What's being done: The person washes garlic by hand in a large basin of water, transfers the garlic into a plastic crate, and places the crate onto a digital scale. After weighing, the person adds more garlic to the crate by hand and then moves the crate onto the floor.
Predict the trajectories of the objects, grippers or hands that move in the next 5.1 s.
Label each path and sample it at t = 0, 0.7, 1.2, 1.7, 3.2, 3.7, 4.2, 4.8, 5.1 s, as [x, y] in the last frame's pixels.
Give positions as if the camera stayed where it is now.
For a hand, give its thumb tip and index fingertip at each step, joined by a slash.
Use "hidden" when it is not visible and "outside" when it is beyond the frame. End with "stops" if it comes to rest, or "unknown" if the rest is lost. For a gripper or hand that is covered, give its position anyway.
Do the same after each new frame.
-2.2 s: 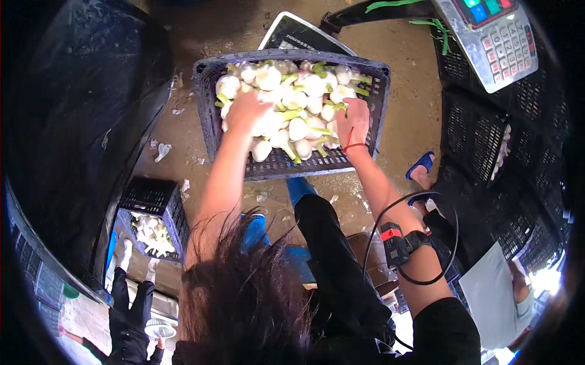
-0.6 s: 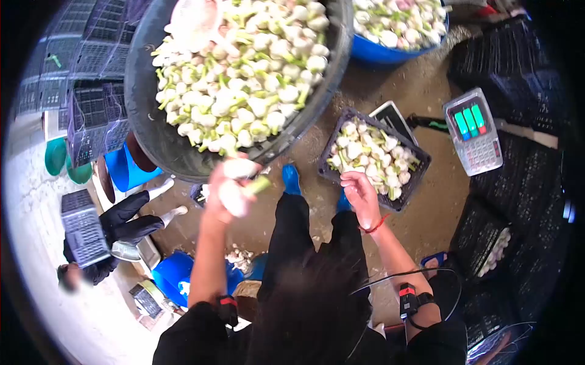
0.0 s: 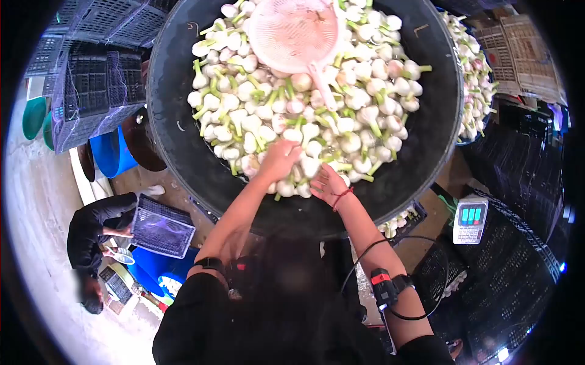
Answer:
pink plastic strainer: [295, 30] [295, 30] [295, 30] outside [340, 24] stops
handful of garlic bulbs: hidden [278, 127] [260, 102] [334, 42] [409, 249] hidden hidden hidden hidden
handful of garlic bulbs: hidden hidden hidden [239, 51] [411, 241] hidden hidden hidden hidden
left hand: [296, 154]/[293, 139] [248, 95]/[247, 81] [246, 71]/[250, 77] [244, 50]/[243, 45] [412, 246]/[404, 220] [332, 161]/[335, 152] [316, 108]/[314, 92] [296, 100]/[296, 95] [232, 42]/[216, 36]
right hand: [323, 164]/[317, 169] [279, 110]/[273, 115] [254, 85]/[250, 84] [338, 26]/[334, 26] [424, 261]/[410, 251] [417, 243]/[413, 240] [340, 110]/[350, 97] [320, 100]/[323, 97] [282, 67]/[287, 47]

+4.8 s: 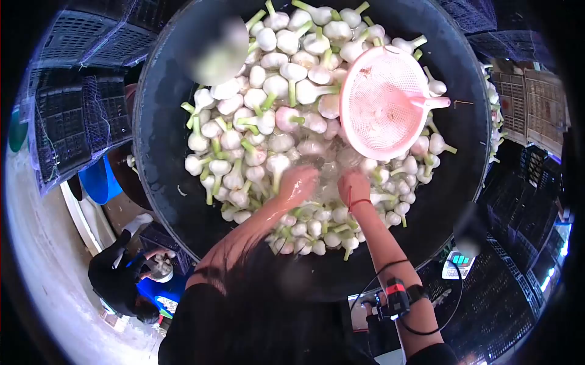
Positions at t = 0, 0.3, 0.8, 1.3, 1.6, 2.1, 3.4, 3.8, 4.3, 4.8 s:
handful of garlic bulbs: hidden hidden [303, 164] [325, 211] [358, 207] [387, 259] hidden hidden hidden hidden
left hand: [317, 178]/[315, 169] [237, 90]/[215, 80] [191, 112]/[212, 104] [307, 127]/[291, 113] [299, 105]/[293, 99] [307, 176]/[319, 178] [382, 261]/[382, 252] [358, 224]/[352, 214] [397, 186]/[406, 174] [423, 139]/[422, 124]
right hand: [341, 174]/[342, 168] [301, 134]/[309, 107] [305, 158]/[301, 153] [331, 186]/[305, 197] [368, 186]/[340, 186] [399, 243]/[379, 239] [403, 299]/[396, 294] [418, 291]/[414, 286] [437, 171]/[446, 163] [440, 159]/[444, 154]

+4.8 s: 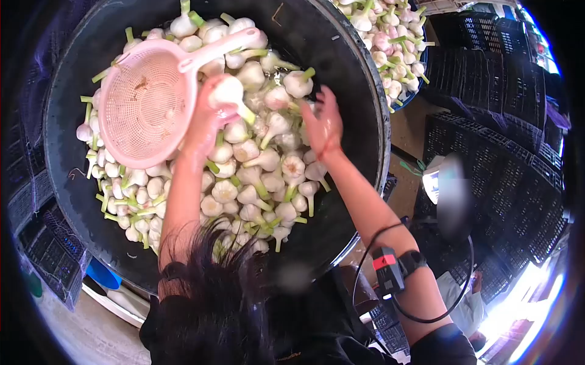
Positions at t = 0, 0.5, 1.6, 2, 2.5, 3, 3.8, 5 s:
garlic bulb with green stem: [227, 93] [264, 125] [376, 251] hidden hidden hidden hidden hidden
garlic bulb with green stem: hidden hidden [390, 296] [394, 304] [379, 300] [327, 300] [377, 303] hidden
left hand: [237, 103]/[233, 84] [274, 111]/[276, 105] [384, 252]/[370, 238] [400, 303]/[397, 299] [382, 298]/[383, 290] [331, 298]/[330, 284] [363, 278]/[367, 271] [354, 236]/[355, 229]
right hand: [303, 102]/[318, 88] [286, 119]/[314, 103] [391, 305]/[391, 295] [401, 309]/[395, 297] [388, 302]/[379, 297] [357, 296]/[347, 280] [386, 291]/[378, 293] [386, 221]/[388, 216]

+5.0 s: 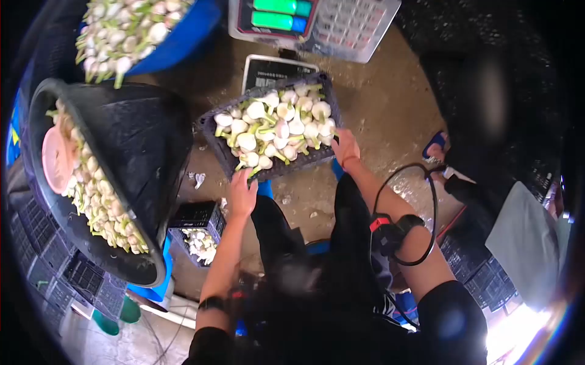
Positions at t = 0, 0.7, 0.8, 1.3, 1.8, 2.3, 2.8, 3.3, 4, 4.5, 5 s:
dark plastic crate of garlic: [272, 126] [274, 127] [274, 127] [274, 127] [274, 127] [274, 127] [274, 127] [275, 127] [371, 120] [373, 128] [373, 128]
left hand: [255, 182]/[250, 170] [254, 189]/[253, 186] [250, 192]/[249, 189] [251, 201]/[251, 202] [287, 135]/[278, 123] [239, 159]/[239, 150] [272, 136]/[264, 125] [221, 146]/[213, 149] [347, 93]/[343, 97] [336, 151]/[323, 143] [231, 244]/[232, 242]
right hand: [333, 138]/[335, 130] [319, 151]/[324, 157] [321, 154]/[326, 159] [336, 151]/[340, 151] [312, 108]/[311, 105] [322, 135]/[319, 127] [313, 148]/[310, 147] [329, 113]/[337, 106] [412, 145]/[407, 145] [379, 162]/[376, 160] [266, 188]/[265, 184]

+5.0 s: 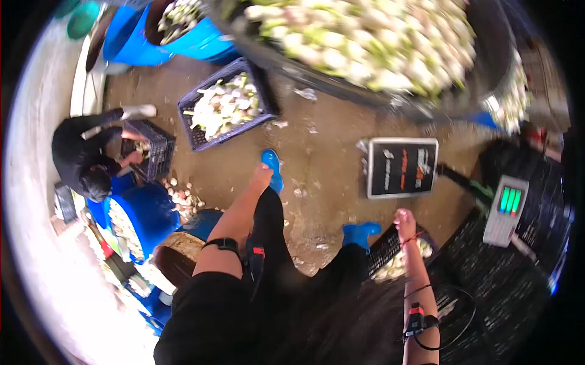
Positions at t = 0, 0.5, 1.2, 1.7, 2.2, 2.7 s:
dark plastic crate of garlic: [227, 105] [222, 108] [294, 163] [380, 170] stops
left hand: [271, 167]/[269, 167] [188, 126]/[189, 129] [237, 151]/[238, 156] [356, 125]/[351, 130] [385, 134]/[381, 129] [396, 138]/[393, 133]
right hand: [398, 212]/[397, 208] [256, 88]/[270, 86] [352, 181]/[353, 178] [400, 210]/[399, 208] [409, 194]/[411, 192] [411, 181]/[411, 186]

